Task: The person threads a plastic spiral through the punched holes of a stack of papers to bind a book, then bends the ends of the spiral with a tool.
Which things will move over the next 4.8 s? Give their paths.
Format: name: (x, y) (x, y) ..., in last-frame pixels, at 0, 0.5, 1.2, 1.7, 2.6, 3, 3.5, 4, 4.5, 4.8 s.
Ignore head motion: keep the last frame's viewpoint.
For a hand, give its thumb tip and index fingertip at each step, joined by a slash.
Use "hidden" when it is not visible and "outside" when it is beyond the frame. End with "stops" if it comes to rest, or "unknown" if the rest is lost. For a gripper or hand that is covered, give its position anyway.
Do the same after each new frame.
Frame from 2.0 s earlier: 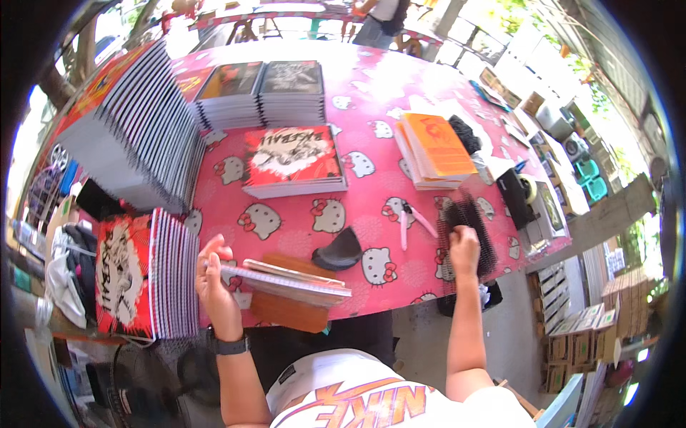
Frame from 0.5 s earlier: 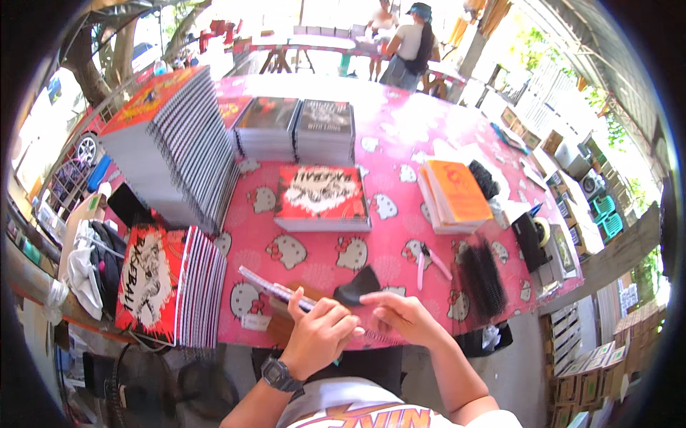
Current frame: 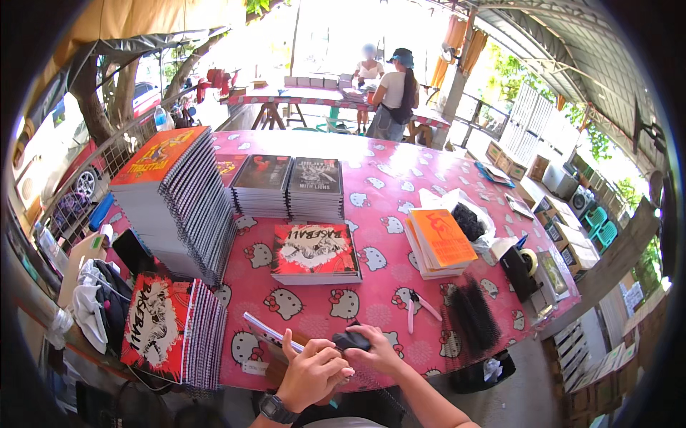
red Baseball notebook: (281, 340) (289, 350) (301, 352) (304, 352) (308, 343) (308, 349) (314, 348) (314, 348) (330, 360) (322, 360)
black curved rubber tool: (352, 341) (362, 351) (352, 342) (344, 340) (329, 320) (307, 331) (297, 322) (290, 315) (329, 329) (332, 327)
black plastic spiral coil: (377, 391) (363, 379) (366, 372) (367, 361) (354, 358) (327, 355) (330, 353) (317, 348) (337, 359) (333, 359)
left hand: (351, 374)/(345, 369) (329, 372)/(319, 363) (321, 362)/(305, 339) (314, 357)/(297, 331) (267, 330)/(255, 311) (263, 332)/(250, 314) (260, 328)/(254, 312) (263, 333)/(258, 317) (288, 342)/(289, 329) (328, 358)/(327, 352)
right hand: (346, 353)/(351, 328) (364, 370)/(354, 353) (348, 353)/(346, 333) (337, 354)/(332, 337) (327, 336)/(321, 321) (310, 344)/(304, 328) (296, 333)/(295, 318) (285, 325)/(286, 309) (341, 342)/(341, 318) (330, 370)/(341, 353)

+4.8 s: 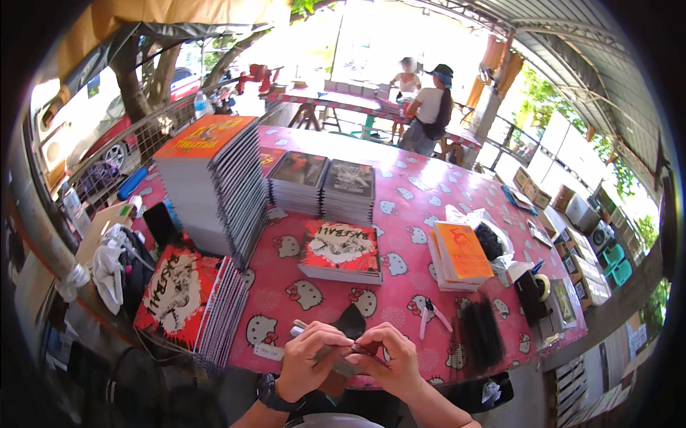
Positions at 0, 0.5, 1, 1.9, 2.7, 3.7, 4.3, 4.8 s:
red Baseball notebook: (341, 348) (355, 357) (241, 304) (187, 294) stops
red Baseball notebook: (341, 247) (341, 247) (341, 247) (350, 297) (305, 344) (317, 342) (314, 333) (315, 340)
black plastic spiral coil: (352, 348) (355, 341) (294, 324) (216, 305) stops
black plastic spiral coil: hidden hidden hidden hidden hidden (467, 320) (403, 355) (396, 364)
left hand: (348, 346)/(348, 339) (356, 347)/(346, 336) (160, 303)/(170, 296) (290, 310)/(269, 281) (264, 307)/(266, 298) (359, 379)/(355, 343) (359, 368)/(363, 350) (361, 359)/(365, 351)
right hand: (348, 357)/(361, 342) (354, 343)/(358, 336) (383, 262)/(372, 261) (386, 320)/(407, 313) (384, 356)/(380, 334) (455, 325)/(464, 318) (398, 353)/(389, 335) (383, 370)/(382, 359)

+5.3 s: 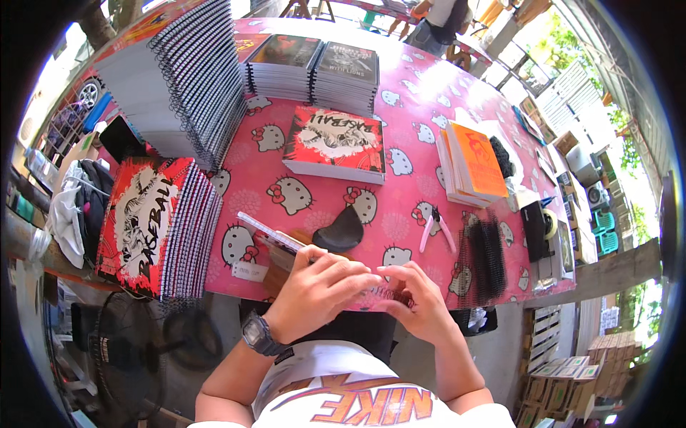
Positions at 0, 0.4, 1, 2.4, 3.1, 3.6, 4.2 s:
red Baseball notebook: (300, 249) (302, 252) (311, 225) (292, 198) (295, 252) (299, 249) (309, 261)
black curved rubber tool: (340, 231) (336, 235) hidden hidden (368, 285) (361, 271) (363, 256)
black plastic spiral coil: (388, 294) (391, 305) hidden hidden (395, 311) (406, 311) (376, 296)
left hand: (358, 293)/(373, 283) (371, 302)/(370, 293) (391, 281)/(371, 281) (366, 238)/(356, 235) (332, 276)/(323, 263) (339, 274)/(331, 241) (330, 268)/(317, 215)
right hand: (384, 292)/(382, 269) (334, 252)/(346, 208) (342, 234)/(342, 205) (282, 192)/(281, 174) (391, 290)/(354, 271) (394, 282)/(371, 264) (384, 266)/(365, 249)

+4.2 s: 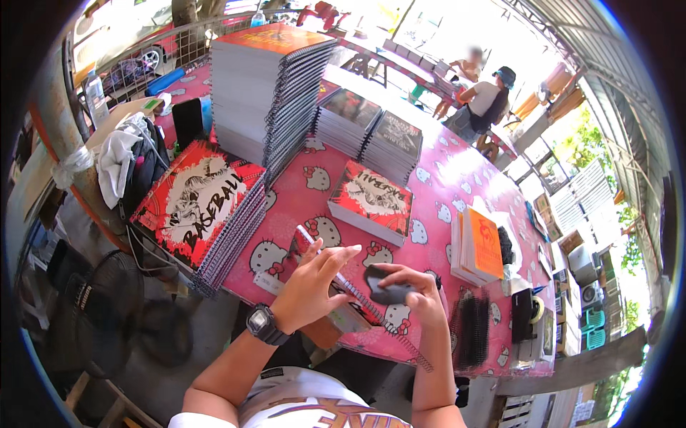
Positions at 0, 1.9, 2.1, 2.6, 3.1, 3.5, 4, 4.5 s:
red Baseball notebook: (338, 284) (346, 288) (349, 286) (371, 310) (372, 299) (186, 201) (191, 199) (191, 198)
black curved rubber tool: (387, 287) (344, 241) (354, 254) (366, 256) stops
black plastic spiral coil: (386, 324) (356, 291) (351, 281) (376, 287) (361, 271) (223, 220) stops
left hand: (351, 295)/(358, 247) (308, 246)/(312, 225) (310, 243)/(316, 228) (371, 290)/(371, 281) (353, 289)/(358, 270) (148, 223)/(122, 205) (131, 203)/(141, 192) (131, 206)/(141, 195)
right hand: (400, 300)/(386, 285) (349, 248)/(340, 240) (343, 267)/(357, 247) (371, 296)/(387, 283) (407, 289)/(418, 268) (312, 191)/(315, 178) (258, 159)/(260, 156) (246, 166)/(251, 163)

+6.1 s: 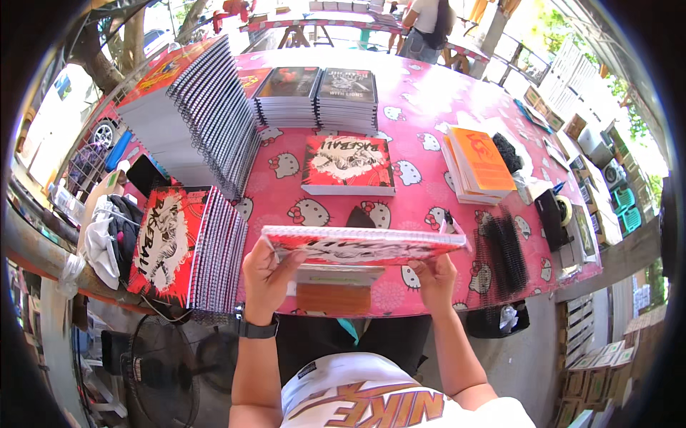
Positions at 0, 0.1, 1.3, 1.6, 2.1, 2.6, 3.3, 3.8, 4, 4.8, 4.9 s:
red Baseball notebook: (362, 245) (364, 247) hidden hidden hidden (353, 256) (329, 250) (331, 246) (331, 248) (328, 261) (328, 261)
black plastic spiral coil: hidden hidden (477, 240) (479, 234) (484, 205) (446, 268) (418, 294) (423, 295) (418, 292) stops
left hand: (303, 254)/(297, 241) (301, 257)/(295, 243) (328, 217)/(322, 206) (398, 224)/(391, 202) (380, 211)/(367, 173) (348, 286)/(305, 216) (393, 289)/(394, 265) (396, 295)/(398, 268) (377, 288)/(386, 276) (387, 283)/(385, 279) (388, 285)/(386, 279)
right hand: (411, 260)/(419, 254) (411, 262)/(418, 257) (464, 246)/(465, 245) (475, 235)/(470, 237) (466, 219)/(476, 212) (435, 265)/(427, 247) (407, 294)/(402, 284) (405, 296)/(406, 283) (402, 296)/(402, 284) (408, 296)/(402, 275) (408, 295)/(402, 271)

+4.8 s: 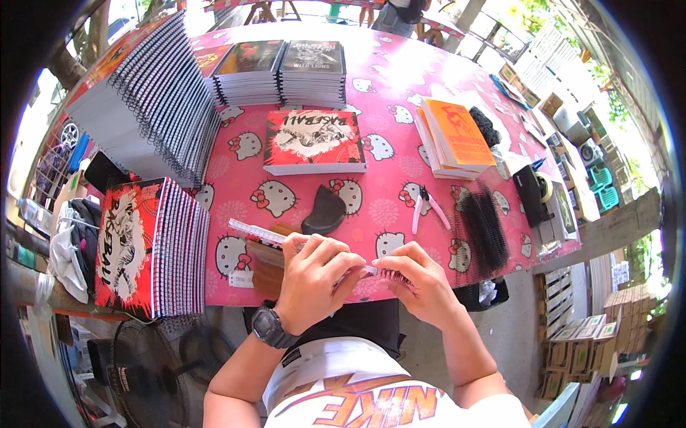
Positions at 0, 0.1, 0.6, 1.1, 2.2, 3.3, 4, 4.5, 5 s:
black curved rubber tool: (325, 211) (325, 211) (325, 211) (345, 225) (400, 240) (386, 252) (383, 251) (375, 256) (377, 242)
black plastic spiral coil: (394, 276) (395, 276) (389, 287) (401, 292) (408, 299) (409, 290) (408, 289) (387, 290) (399, 286)
left hand: (361, 271)/(360, 266) (362, 272)/(360, 266) (369, 286)/(372, 273) (374, 281)/(374, 272) (369, 285)/(373, 274) (368, 280)/(368, 269) (368, 284)/(369, 265) (344, 275)/(332, 262) (335, 268)/(323, 252)
right hand: (385, 283)/(378, 261) (385, 281)/(378, 256) (360, 234)/(354, 207) (349, 246)/(346, 211) (427, 245)/(393, 226) (418, 268)/(374, 241) (410, 269)/(372, 242) (390, 275)/(371, 253) (376, 256)/(366, 238)

